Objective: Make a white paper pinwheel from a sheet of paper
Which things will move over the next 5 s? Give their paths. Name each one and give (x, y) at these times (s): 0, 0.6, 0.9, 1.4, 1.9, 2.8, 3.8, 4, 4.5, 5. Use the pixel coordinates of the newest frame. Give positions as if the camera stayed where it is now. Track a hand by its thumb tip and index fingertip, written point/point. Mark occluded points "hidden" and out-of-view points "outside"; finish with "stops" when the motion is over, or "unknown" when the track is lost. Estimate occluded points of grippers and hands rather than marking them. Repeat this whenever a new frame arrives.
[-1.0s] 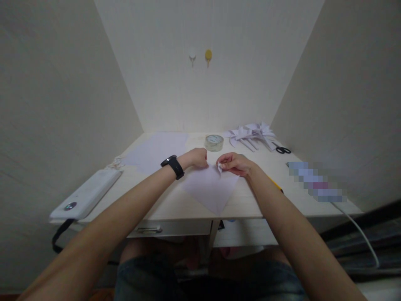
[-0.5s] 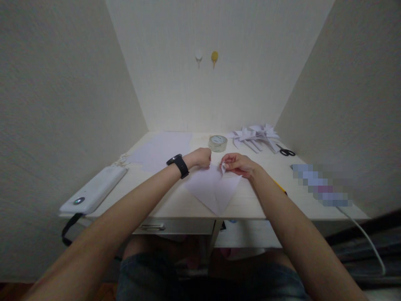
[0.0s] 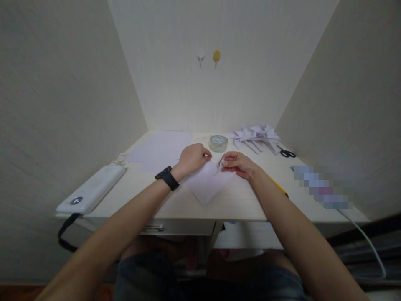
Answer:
white paper pinwheel sheet: (207, 177) (205, 176) (206, 177) (207, 177) (202, 177) stops
small rolled white paper pin: (221, 166) (218, 163) (219, 163) (219, 162) (214, 167) (211, 170) stops
left hand: (209, 157)/(210, 156) (203, 162)/(202, 157) (205, 166)/(205, 156) (207, 159)/(208, 158) (205, 161)/(207, 157) (206, 165)/(208, 158) (206, 165)/(209, 160) (207, 166)/(209, 161) (206, 168)/(209, 161) (207, 167)/(202, 163)
right hand: (224, 165)/(223, 160) (219, 164)/(221, 159) (220, 165)/(221, 160) (221, 162)/(223, 157) (217, 168)/(217, 161) (213, 172)/(214, 166) (212, 173)/(214, 167) (213, 173)/(214, 167) (212, 172)/(210, 161) (211, 172)/(211, 163)

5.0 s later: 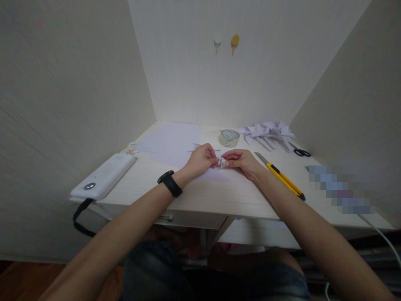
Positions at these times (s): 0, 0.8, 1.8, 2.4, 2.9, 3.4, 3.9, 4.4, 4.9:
white paper pinwheel sheet: (212, 171) (212, 171) (213, 171) (214, 171) (220, 159) (218, 155) (212, 154) (217, 153) (212, 157)
left hand: (219, 160)/(214, 155) (217, 161)/(213, 159) (219, 162)/(216, 158) (219, 164)/(216, 152) (217, 165)/(218, 159) (215, 164)/(218, 158) (208, 146)/(212, 139) (216, 144)/(222, 137) (207, 149)/(213, 148)
right hand: (224, 165)/(223, 157) (222, 167)/(223, 158) (222, 165)/(226, 157) (219, 167)/(219, 148) (219, 166)/(224, 164) (217, 168)/(220, 163) (218, 167)/(219, 165) (218, 166)/(216, 159) (220, 162)/(217, 156)

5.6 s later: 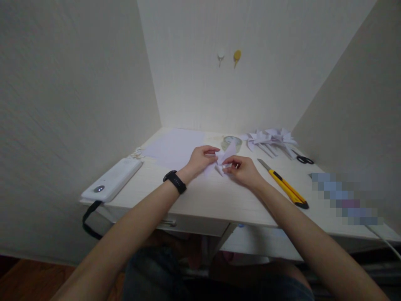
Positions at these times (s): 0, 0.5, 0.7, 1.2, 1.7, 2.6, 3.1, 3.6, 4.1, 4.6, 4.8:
left hand: (218, 159)/(220, 151) (218, 161)/(221, 154) (219, 162)/(222, 155) (221, 162)/(223, 156) (221, 162)/(222, 156) (221, 162)/(221, 155) (221, 163)/(222, 152) (221, 162)/(219, 147) (221, 162)/(218, 148) (222, 162)/(221, 150) (224, 166)/(222, 151)
right hand: (223, 170)/(222, 165) (223, 168)/(222, 163) (224, 169)/(222, 164) (223, 170)/(222, 165) (224, 169)/(222, 164) (224, 168)/(226, 160) stops

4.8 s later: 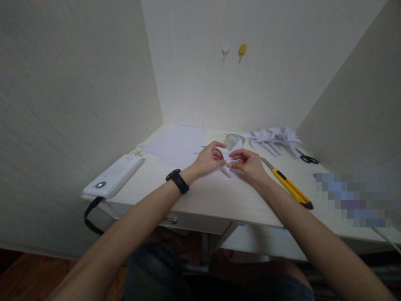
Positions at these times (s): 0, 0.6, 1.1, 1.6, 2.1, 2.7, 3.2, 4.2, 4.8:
small rolled white paper pin: (232, 161) (232, 162) (233, 161) (233, 160) (235, 156) stops
left hand: (226, 164)/(225, 149) (228, 165)/(226, 151) (227, 165)/(227, 152) (226, 161)/(225, 147) (211, 152)/(206, 144) (212, 148)/(211, 152) (208, 149)/(208, 150) (220, 152)/(221, 147) (215, 150)/(213, 154)
right hand: (226, 166)/(230, 157) (226, 165)/(230, 157) (227, 165)/(230, 157) (227, 162)/(230, 157) (229, 159)/(234, 155) stops

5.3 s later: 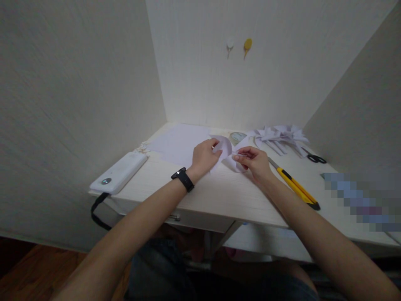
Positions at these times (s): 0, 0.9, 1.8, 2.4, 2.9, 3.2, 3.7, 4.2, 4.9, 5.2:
left hand: (221, 150)/(221, 145) (228, 146)/(234, 150) (228, 158)/(229, 158) (227, 154)/(227, 153) stops

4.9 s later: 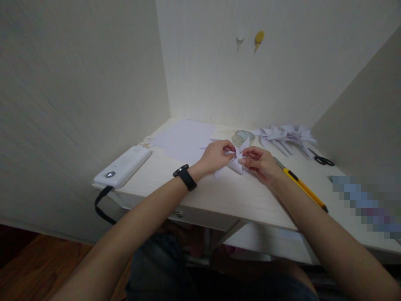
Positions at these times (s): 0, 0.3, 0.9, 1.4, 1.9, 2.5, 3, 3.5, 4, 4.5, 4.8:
left hand: (233, 155)/(235, 153) (232, 155)/(236, 152) (233, 156)/(236, 153) (233, 156)/(237, 152) (231, 158)/(237, 153) (230, 154)/(234, 152) (230, 155)/(236, 152) (231, 159)/(235, 159) (231, 154)/(230, 161) (231, 153)/(230, 157) (231, 152)/(231, 157)

